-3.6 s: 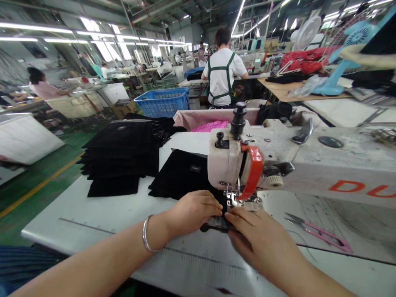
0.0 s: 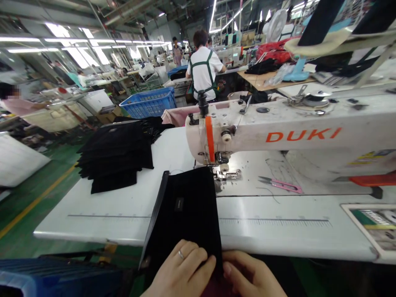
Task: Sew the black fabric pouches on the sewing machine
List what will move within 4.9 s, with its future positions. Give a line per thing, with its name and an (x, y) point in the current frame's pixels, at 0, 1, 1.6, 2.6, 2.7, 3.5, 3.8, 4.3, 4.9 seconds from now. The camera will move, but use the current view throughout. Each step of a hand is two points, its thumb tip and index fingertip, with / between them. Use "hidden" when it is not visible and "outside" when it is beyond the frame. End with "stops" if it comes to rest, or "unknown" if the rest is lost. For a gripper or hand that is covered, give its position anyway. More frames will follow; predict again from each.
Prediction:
black fabric zipper pouch: (186, 221) (186, 223) (187, 222) (187, 186) (187, 183) (186, 158) (185, 152) (183, 175) (179, 211)
left hand: (209, 269)/(218, 263) (211, 280)/(220, 268) (208, 272)/(216, 276) (209, 229)/(217, 229) (208, 225)/(216, 223) (208, 180)/(214, 182) (207, 172)/(211, 177) unknown
right hand: (224, 266)/(216, 264) (214, 278)/(214, 286) (229, 281)/(226, 285) (221, 228)/(213, 229) (222, 223)/(213, 222) (221, 189)/(214, 181) (222, 186)/(215, 180) (231, 183)/(227, 181) (226, 195)/(215, 192)

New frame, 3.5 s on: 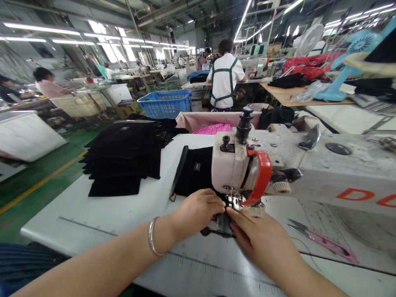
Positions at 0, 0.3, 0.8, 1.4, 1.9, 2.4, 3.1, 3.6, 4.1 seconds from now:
black fabric zipper pouch: (198, 175) (198, 167) (192, 196) (182, 245) (186, 231) (187, 225) (187, 190) (192, 182) (190, 183)
left hand: (221, 209)/(229, 213) (221, 197)/(225, 203) unknown
right hand: (236, 224)/(228, 211) (237, 219)/(229, 208) (250, 218)/(245, 214) (243, 235)/(229, 228) (257, 271)/(256, 289) (247, 246)/(228, 243) (246, 226)/(229, 212) (241, 218)/(242, 221) (241, 220)/(229, 211)

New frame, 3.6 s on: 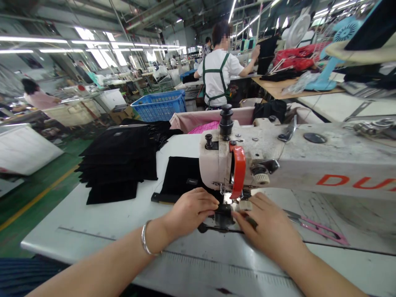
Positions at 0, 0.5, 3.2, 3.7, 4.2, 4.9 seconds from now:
black fabric zipper pouch: (118, 140) (118, 140) (118, 140) (121, 143) (164, 247) (170, 275)
left hand: (216, 211)/(221, 210) (221, 205)/(223, 206) (124, 171)/(125, 161) (133, 150)/(131, 144) (171, 226)/(177, 205) (178, 245)/(181, 238)
right hand: (237, 213)/(238, 215) (237, 214)/(225, 207) unknown

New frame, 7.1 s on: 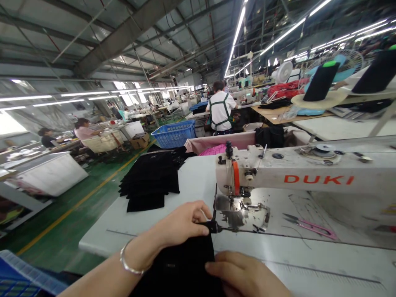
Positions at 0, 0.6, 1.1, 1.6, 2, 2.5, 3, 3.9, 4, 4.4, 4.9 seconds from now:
black fabric zipper pouch: (179, 268) (202, 225) (204, 220) (204, 221) (206, 217) (207, 217) (206, 217) (205, 205) stops
left hand: (209, 232)/(212, 222) (230, 210)/(234, 205) (228, 214)/(236, 208) (228, 213)/(236, 209) (222, 257)/(238, 231) (218, 231)/(226, 223) (229, 254)/(243, 241) (231, 239)/(240, 233) (232, 242)/(241, 238) (232, 238)/(241, 237) (232, 246)/(241, 247)
right hand: (222, 274)/(206, 267) (240, 226)/(231, 224) (241, 226)/(230, 224) (238, 224)/(229, 224) (270, 228)/(248, 217) (250, 269)/(241, 250) (247, 261)/(243, 270) (245, 248)/(236, 251) (246, 250)/(237, 252) (247, 256)/(239, 256) (246, 257)/(239, 256)

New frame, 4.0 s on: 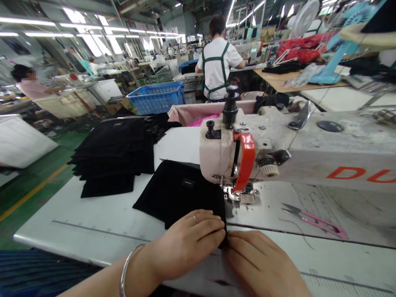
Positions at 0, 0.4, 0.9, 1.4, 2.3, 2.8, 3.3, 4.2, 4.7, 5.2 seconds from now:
black fabric zipper pouch: (184, 196) (184, 196) (184, 195) (184, 196) (181, 166) (180, 164) (168, 182) (185, 235) (177, 244) (183, 256)
left hand: (216, 239)/(228, 234) (217, 237)/(228, 237) (216, 245)/(227, 245) (218, 247)/(228, 251) (212, 193)/(221, 199) (213, 186)/(220, 190) (193, 206)/(203, 201) (200, 201)/(208, 191) (163, 212)/(161, 190) outside
right hand: (236, 260)/(221, 253) (234, 262)/(224, 259) (234, 262)/(224, 259) (237, 255)/(225, 250) (232, 213)/(224, 200) (235, 209)/(227, 203) (242, 201)/(239, 203) (230, 222)/(222, 216) (219, 249)/(214, 232) unknown

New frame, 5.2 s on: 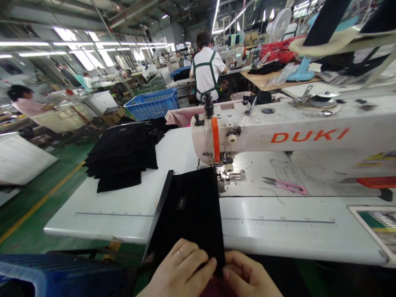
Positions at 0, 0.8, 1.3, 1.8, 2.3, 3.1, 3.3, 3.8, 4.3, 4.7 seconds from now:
black fabric zipper pouch: (187, 219) (190, 222) (190, 220) (190, 205) (191, 183) (190, 160) (190, 155) (188, 153) (175, 190) (183, 208)
left hand: (209, 270)/(219, 265) (212, 280)/(222, 276) (213, 276)/(217, 281) (212, 238)/(223, 222) (214, 225)/(220, 221) (212, 185)/(217, 184) (211, 177)/(216, 179) (211, 173)/(215, 175) (204, 189)/(208, 182) (213, 200)/(221, 192)

